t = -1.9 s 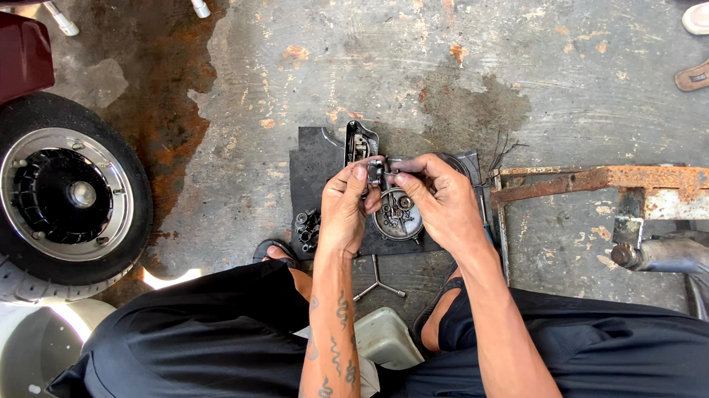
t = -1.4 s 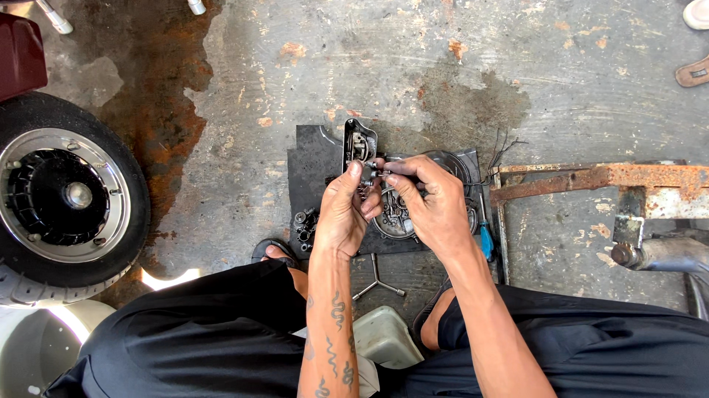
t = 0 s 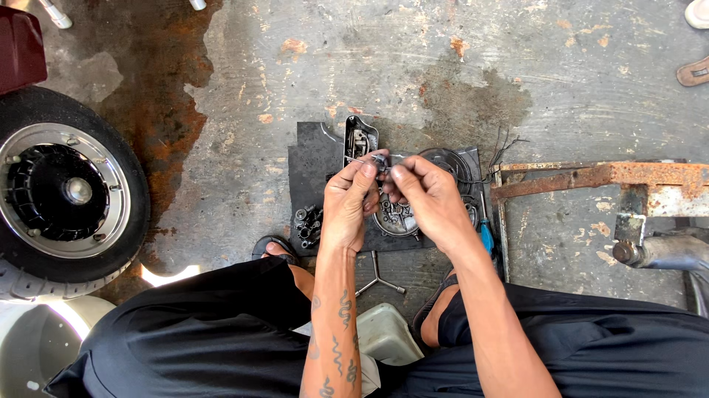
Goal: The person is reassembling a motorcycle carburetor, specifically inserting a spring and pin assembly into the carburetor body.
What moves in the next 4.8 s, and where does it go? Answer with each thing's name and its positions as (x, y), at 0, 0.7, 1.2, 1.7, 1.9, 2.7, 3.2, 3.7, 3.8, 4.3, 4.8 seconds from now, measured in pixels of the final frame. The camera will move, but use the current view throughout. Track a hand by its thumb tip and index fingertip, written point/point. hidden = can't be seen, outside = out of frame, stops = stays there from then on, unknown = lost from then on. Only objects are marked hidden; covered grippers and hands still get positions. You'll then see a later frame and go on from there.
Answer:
metal coil spring: hidden hidden hidden hidden hidden (365, 171) (365, 169) (376, 168) (385, 173) (396, 177) (400, 179)
small metal cap with pin: (381, 165) (381, 167) (382, 170) (388, 183) (387, 183) (431, 177) (413, 182) stops
left hand: (370, 162)/(382, 154) (371, 160)/(382, 157) (373, 157)/(380, 164) (382, 160)/(388, 165) (369, 154)/(379, 161) (358, 146)/(373, 142) (369, 169)/(366, 149) (374, 172)/(370, 150) (384, 177)/(382, 154) (404, 182)/(399, 164) (402, 184)/(401, 167)
right hand: (391, 168)/(385, 180) (395, 170)/(392, 165) (391, 171)/(386, 170) (394, 175)/(387, 171) (395, 174)/(384, 171) (437, 178)/(428, 173) (421, 185)/(417, 179) (425, 181)/(420, 176) (424, 181)/(419, 176) (421, 183)/(414, 183) (423, 180)/(414, 172)

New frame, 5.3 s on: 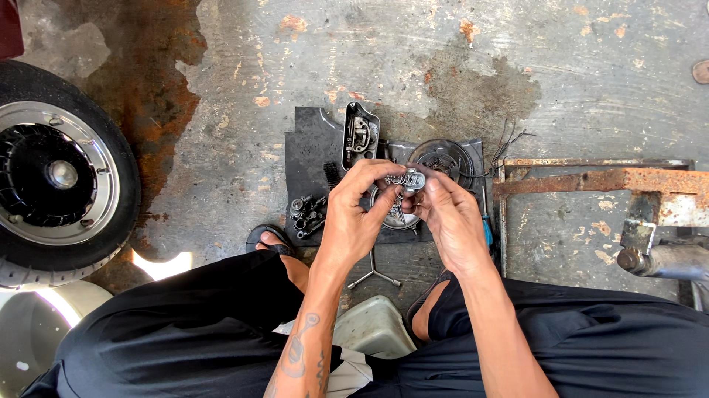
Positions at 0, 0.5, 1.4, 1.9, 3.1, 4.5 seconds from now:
left hand: (399, 183)/(405, 170) (395, 183)/(406, 166) (399, 185)/(405, 172) (401, 183)/(404, 168) (402, 187)/(406, 171) (371, 196)/(373, 173)
right hand: (428, 179)/(411, 165) (421, 183)/(411, 167) (420, 182)/(410, 168) (421, 182)/(408, 168) (424, 179)/(412, 169) (401, 200)/(400, 182)

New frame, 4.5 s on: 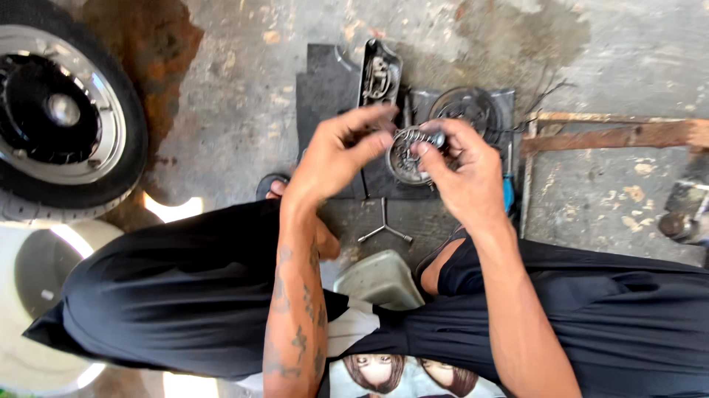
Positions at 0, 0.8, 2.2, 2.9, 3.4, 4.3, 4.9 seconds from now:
metal carburetor body: hidden (319, 157) (350, 143) (335, 120) (327, 116) (306, 116) (314, 127)
metal coil spring: (417, 136) (408, 146) (404, 172) (405, 162) (392, 157) (366, 144) (353, 155)
small metal cap with pin: (436, 139) (423, 147) (421, 177) hidden hidden (393, 143) (373, 163)
left hand: (392, 143)/(396, 116) (336, 159)/(306, 171) (346, 159)/(325, 122) (354, 149)/(310, 108) (341, 135)/(301, 103) (322, 139)/(284, 106) (322, 149)/(291, 113)
right hand: (425, 149)/(425, 128) (410, 158)/(408, 140) (407, 183)/(404, 164) (413, 155)/(402, 152) (392, 183)/(391, 185) (383, 148)/(377, 136) (359, 163)/(358, 144)

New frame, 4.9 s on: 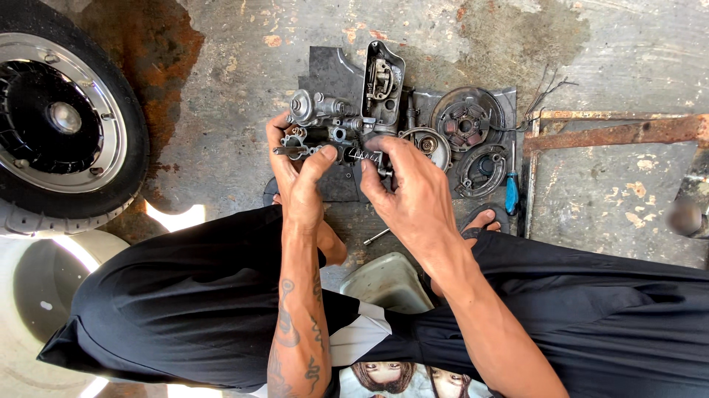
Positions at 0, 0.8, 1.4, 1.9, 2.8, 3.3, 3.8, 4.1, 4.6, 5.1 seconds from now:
metal carburetor body: (325, 128) (335, 130) (336, 131) (324, 130) (321, 124) (327, 125) (332, 121) stops
metal coil spring: (363, 156) (365, 157) (374, 157) (381, 154) (376, 150) stops
small metal cap with pin: (383, 164) (377, 167) (384, 167) (404, 161) (400, 153) stops
left hand: (331, 150)/(299, 116) (340, 152)/(302, 113) (344, 155)/(301, 113) (328, 150)/(288, 113) (335, 145)/(292, 112) (345, 145)/(298, 110) (352, 143)/(306, 107) (355, 147)/(308, 107) (349, 141)/(301, 105) (350, 142)/(302, 106)
right hand: (370, 164)/(368, 145) (366, 164)/(370, 144) (377, 163)/(379, 149) (391, 165)/(392, 149) (384, 161)/(378, 138) (383, 164)/(379, 144) (382, 163)/(380, 144) (386, 163)/(383, 146) stops

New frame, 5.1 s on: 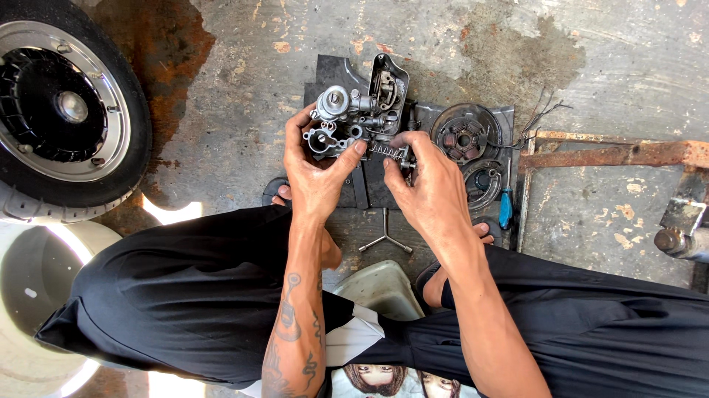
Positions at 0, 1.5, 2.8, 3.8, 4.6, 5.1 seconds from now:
metal carburetor body: (346, 122) (350, 124) hidden (359, 127) (363, 128) (365, 127)
metal coil spring: (387, 150) (388, 154) (390, 158) (390, 160) (397, 165) (401, 161)
small metal cap with pin: (407, 157) (402, 160) (409, 163) (409, 164) (415, 167) (421, 170)
right hand: (393, 165)/(393, 147) (390, 164)/(390, 144) (395, 168)/(398, 158) (392, 169)/(396, 166) (402, 173)/(404, 167) (395, 167)/(396, 152)

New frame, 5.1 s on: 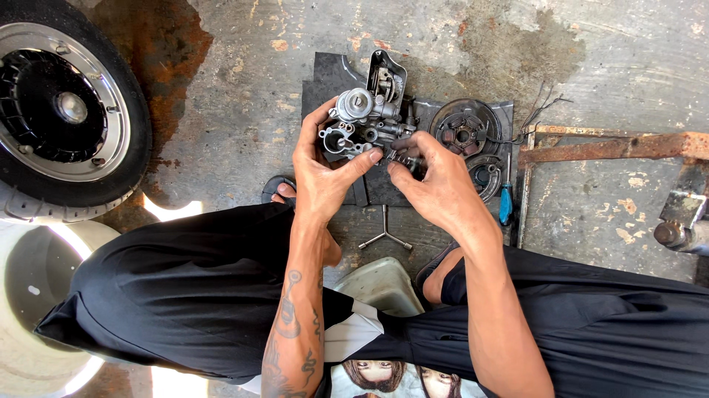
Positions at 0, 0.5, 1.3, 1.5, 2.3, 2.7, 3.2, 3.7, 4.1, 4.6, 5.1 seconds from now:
metal carburetor body: (360, 124) (358, 125) (356, 127) (353, 118) (369, 108) (360, 110) (350, 110) (338, 105) stops
metal coil spring: (397, 157) hidden hidden hidden hidden hidden hidden (387, 146) (379, 145) stops
small metal cap with pin: (417, 166) (412, 162) hidden hidden (418, 160) (412, 159) (408, 156) (403, 153) (399, 151) stops
left hand: (379, 151)/(336, 100) (376, 152)/(336, 102) (360, 158)/(328, 103) (327, 146)/(317, 105) (351, 141)/(344, 116) (346, 139)/(340, 103) (331, 139)/(323, 99) (319, 136)/(310, 98) (317, 134)/(306, 97) (319, 131)/(309, 95) (321, 128)/(317, 98)
right hand: (391, 163)/(392, 149) (382, 162)/(381, 161) (385, 158)/(382, 163) (382, 153)/(379, 159) (396, 149)/(391, 153) (393, 149)/(386, 152) (391, 149)/(390, 143) (386, 162)/(391, 134) (380, 153)/(379, 137) (378, 151)/(374, 133) (379, 148)/(371, 130)

